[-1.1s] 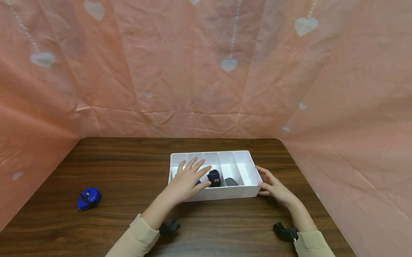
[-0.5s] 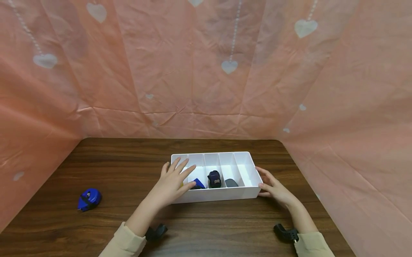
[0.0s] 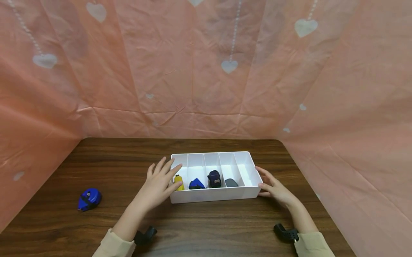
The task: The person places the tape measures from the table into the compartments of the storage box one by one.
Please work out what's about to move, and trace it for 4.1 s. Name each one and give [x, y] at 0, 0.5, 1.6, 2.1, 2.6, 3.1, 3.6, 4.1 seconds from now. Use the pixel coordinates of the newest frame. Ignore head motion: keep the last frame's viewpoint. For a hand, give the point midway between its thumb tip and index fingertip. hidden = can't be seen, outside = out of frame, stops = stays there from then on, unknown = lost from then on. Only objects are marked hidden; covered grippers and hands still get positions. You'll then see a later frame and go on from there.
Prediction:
left hand: [186, 174] [173, 177] [145, 180] [126, 182] [116, 184] [106, 187] [97, 190] [96, 193]

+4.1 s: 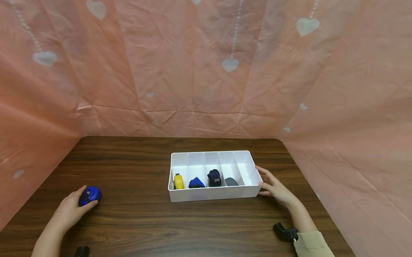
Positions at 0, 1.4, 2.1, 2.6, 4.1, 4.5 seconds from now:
blue tape measure with black strap: [89, 196] [94, 194] [106, 189] [110, 186] [140, 171] [149, 169]
left hand: [95, 192] [101, 192] [114, 188] [119, 184] [148, 169] [157, 167]

